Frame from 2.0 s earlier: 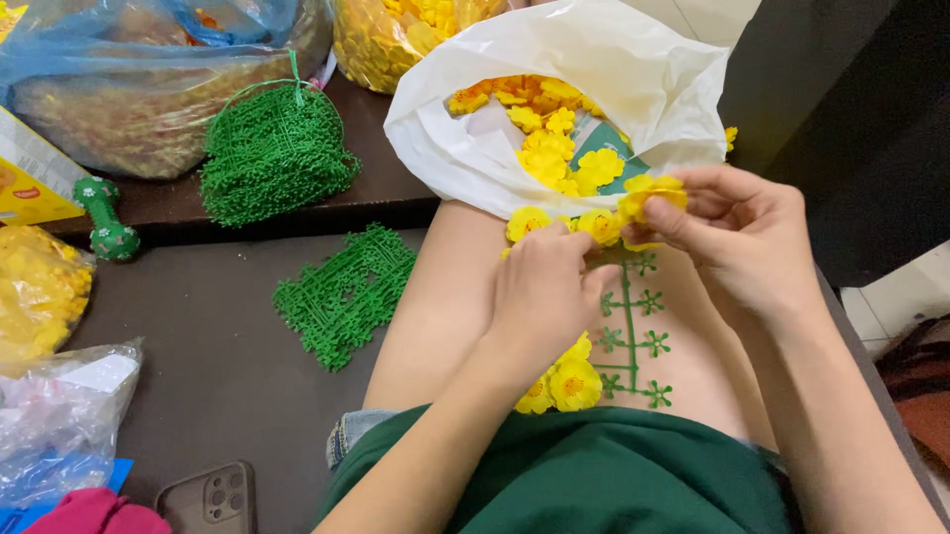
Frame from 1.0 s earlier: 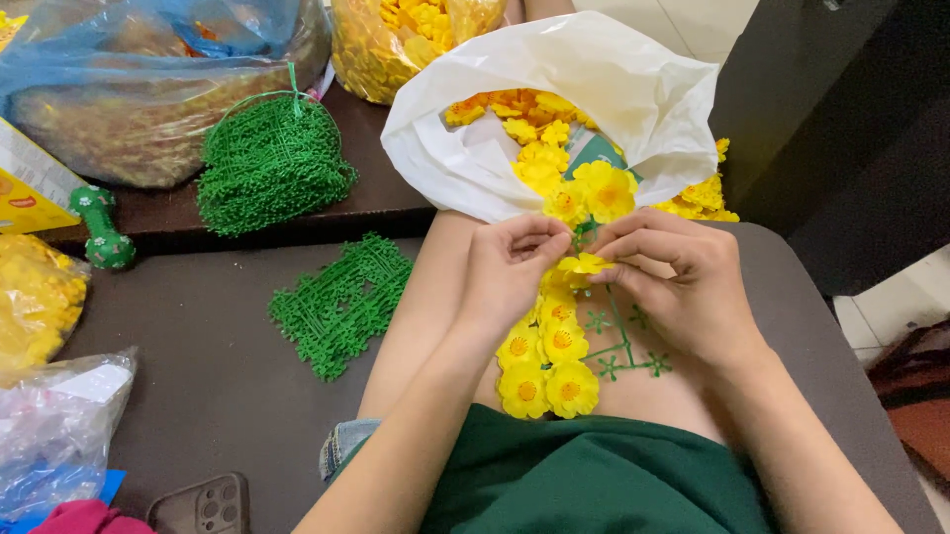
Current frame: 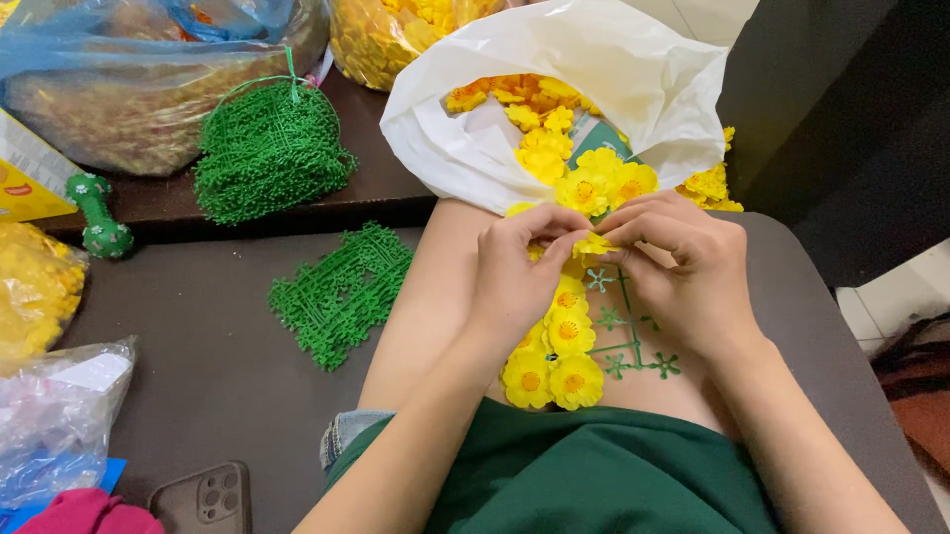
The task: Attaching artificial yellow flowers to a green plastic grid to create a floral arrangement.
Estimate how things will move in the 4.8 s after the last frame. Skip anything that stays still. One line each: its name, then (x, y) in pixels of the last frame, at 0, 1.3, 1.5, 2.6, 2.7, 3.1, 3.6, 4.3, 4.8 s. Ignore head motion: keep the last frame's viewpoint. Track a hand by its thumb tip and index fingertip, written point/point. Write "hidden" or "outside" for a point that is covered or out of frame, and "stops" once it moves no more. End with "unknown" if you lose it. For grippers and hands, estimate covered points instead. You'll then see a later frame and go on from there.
yellow artificial flower: hidden hidden hidden hidden hidden (560, 151) (565, 151) (572, 150) (634, 137)
left hand: (585, 232)/(590, 225) (498, 112)/(494, 101) (505, 106)/(506, 99) (527, 120)/(530, 111) (530, 116)/(530, 121) (546, 146)/(541, 136) (558, 139)/(561, 134) (561, 149)/(561, 140) (552, 151)/(541, 145)
right hand: (599, 243)/(612, 248) (547, 89)/(516, 82) (537, 99)/(526, 99) (568, 93)/(561, 96) (589, 89)/(594, 79) (575, 152)/(571, 130) (560, 157)/(574, 143) (554, 165)/(566, 136) (610, 142)/(629, 122)

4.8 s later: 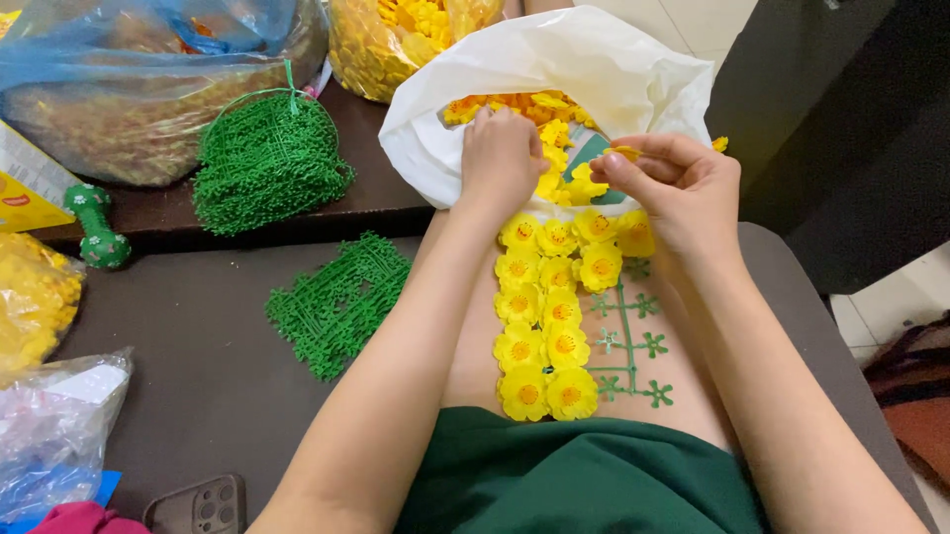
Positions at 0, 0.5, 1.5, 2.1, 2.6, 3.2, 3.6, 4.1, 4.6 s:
yellow artificial flower: (622, 154) (602, 141) (618, 129) (591, 138) (561, 155) (582, 151) (634, 145) (659, 151) (643, 173)
left hand: (544, 164)/(534, 159) (554, 142)/(557, 153) (583, 131)/(532, 165) (546, 135)/(539, 138) (562, 135)/(558, 133) (575, 145)/(583, 143) (568, 146)/(566, 130) (580, 172)/(584, 158) (598, 194)/(586, 180)
right hand: (598, 159)/(617, 139) (571, 167)/(607, 120) (591, 132)/(613, 120) (576, 148)/(583, 133) (554, 176)/(572, 151) (569, 167)/(597, 154) (615, 150)/(636, 129) (649, 161)/(658, 142) (609, 186)/(634, 157)

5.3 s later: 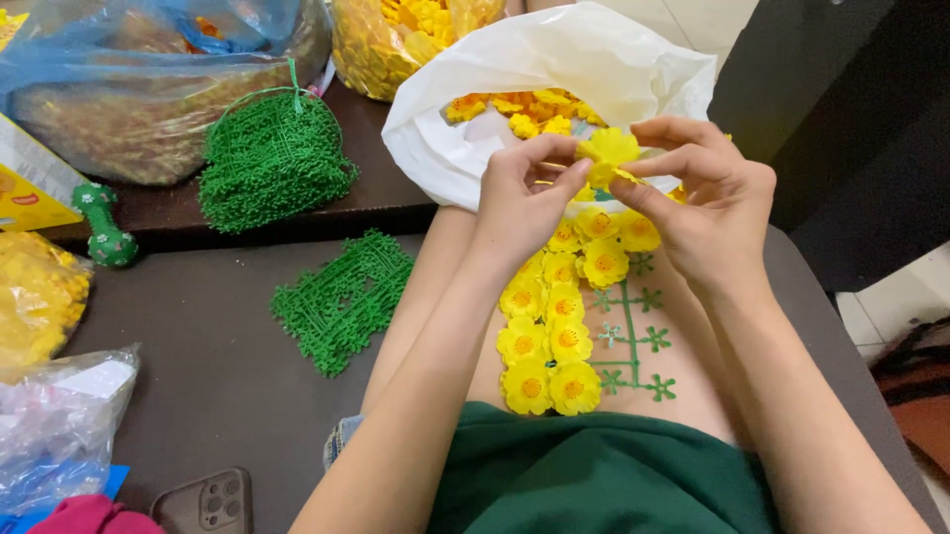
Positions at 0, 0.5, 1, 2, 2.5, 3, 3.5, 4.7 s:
yellow artificial flower: (609, 154) (615, 161) (611, 168) (606, 163) (616, 161) (657, 175) (682, 225) (644, 243)
left hand: (591, 163)/(587, 149) (592, 173)/(604, 166) (587, 176)/(601, 161) (601, 161)/(602, 146) (602, 156)/(607, 160) (620, 179)/(619, 190) (639, 234)/(641, 239) (639, 229)/(646, 231)
right hand: (606, 185)/(632, 161) (617, 184)/(636, 166) (610, 183)/(637, 173) (606, 179)/(628, 177) (611, 177)/(633, 174) (650, 189)/(656, 167) (679, 246)/(694, 213) (659, 252)/(650, 247)

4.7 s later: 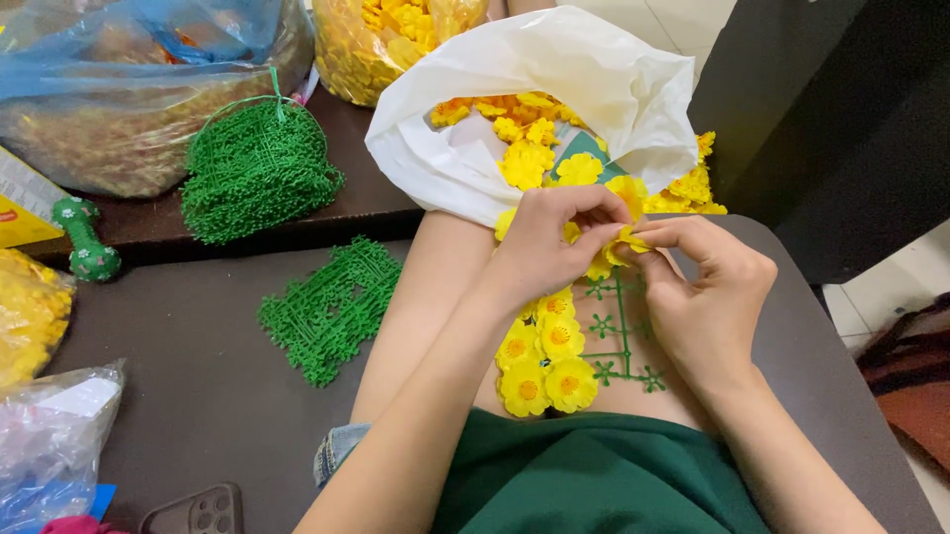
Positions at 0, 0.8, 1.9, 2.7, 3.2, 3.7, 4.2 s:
yellow artificial flower: hidden hidden (627, 137) (616, 143) (585, 145) (584, 150) (591, 158)
left hand: (621, 228)/(627, 230) (502, 162)/(520, 163) (478, 129)/(503, 123) (532, 100)/(529, 102) (557, 146)/(553, 137) (571, 151)/(576, 141) (569, 163)/(585, 160)
right hand: (642, 250)/(633, 246) (602, 150)/(608, 149) (625, 144)/(622, 128) (610, 154)/(609, 133) (586, 153)/(602, 140) (575, 164)/(589, 156) (569, 169)/(588, 164)

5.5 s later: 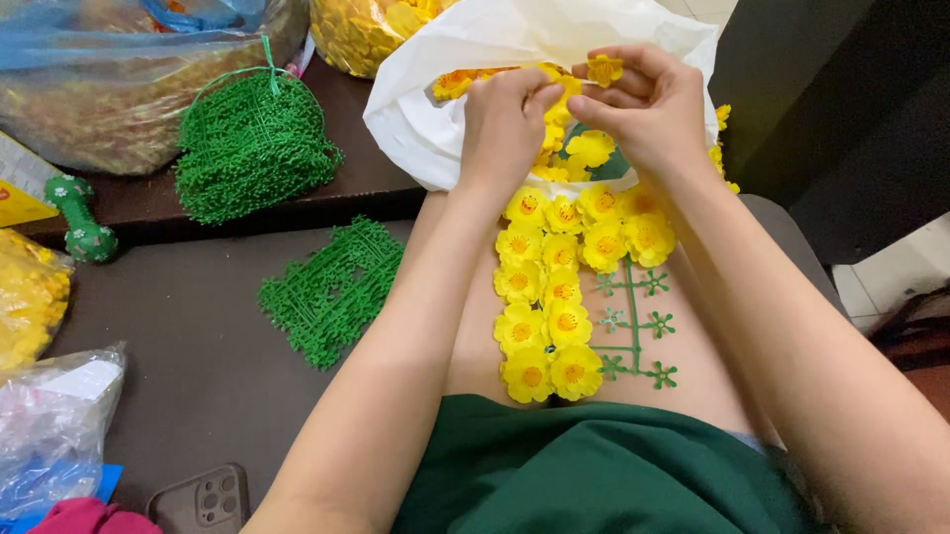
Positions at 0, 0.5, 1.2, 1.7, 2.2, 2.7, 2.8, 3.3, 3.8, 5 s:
yellow artificial flower: (604, 70) (598, 85) (628, 88) (619, 91) (627, 73) (566, 100) (570, 100) (585, 104) (655, 109) (597, 114)
left hand: (557, 87)/(536, 117) (572, 83)/(534, 130) (583, 92)/(556, 73) (581, 92)/(529, 120) (530, 99)/(518, 94) (560, 95)/(559, 93) (563, 97)/(563, 93) (573, 105)/(579, 99) (561, 122)/(557, 115) (583, 107)/(584, 107)
right hand: (568, 104)/(591, 61) (570, 97)/(584, 81) (601, 95)/(612, 83) (589, 99)/(604, 84) (609, 84)/(607, 70) (562, 130)/(567, 122) (567, 127)/(570, 124) (574, 117)/(583, 126) (645, 100)/(653, 92) (601, 135)/(605, 121)

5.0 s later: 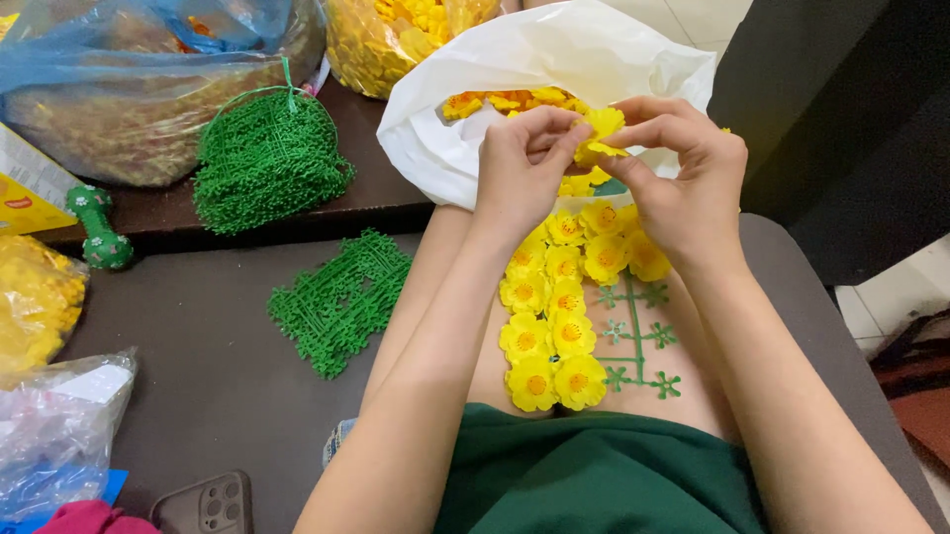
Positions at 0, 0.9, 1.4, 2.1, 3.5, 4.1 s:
green plastic grid with yellow flowers: (588, 301) (588, 301) (605, 313) (586, 318) (596, 315) (586, 302)
yellow artificial flower: (600, 135) (613, 155) (656, 248) (613, 292) (621, 283) (613, 285)
left hand: (587, 129)/(588, 128) (591, 135)/(593, 131) (631, 304)/(593, 305) (600, 280)/(607, 276) (602, 276)/(612, 276) (504, 172)/(523, 173)
right hand: (604, 155)/(608, 142) (599, 165)/(613, 139) (655, 270)/(672, 235) (625, 294)/(622, 290) (627, 281)/(634, 281) (574, 140)/(564, 138)

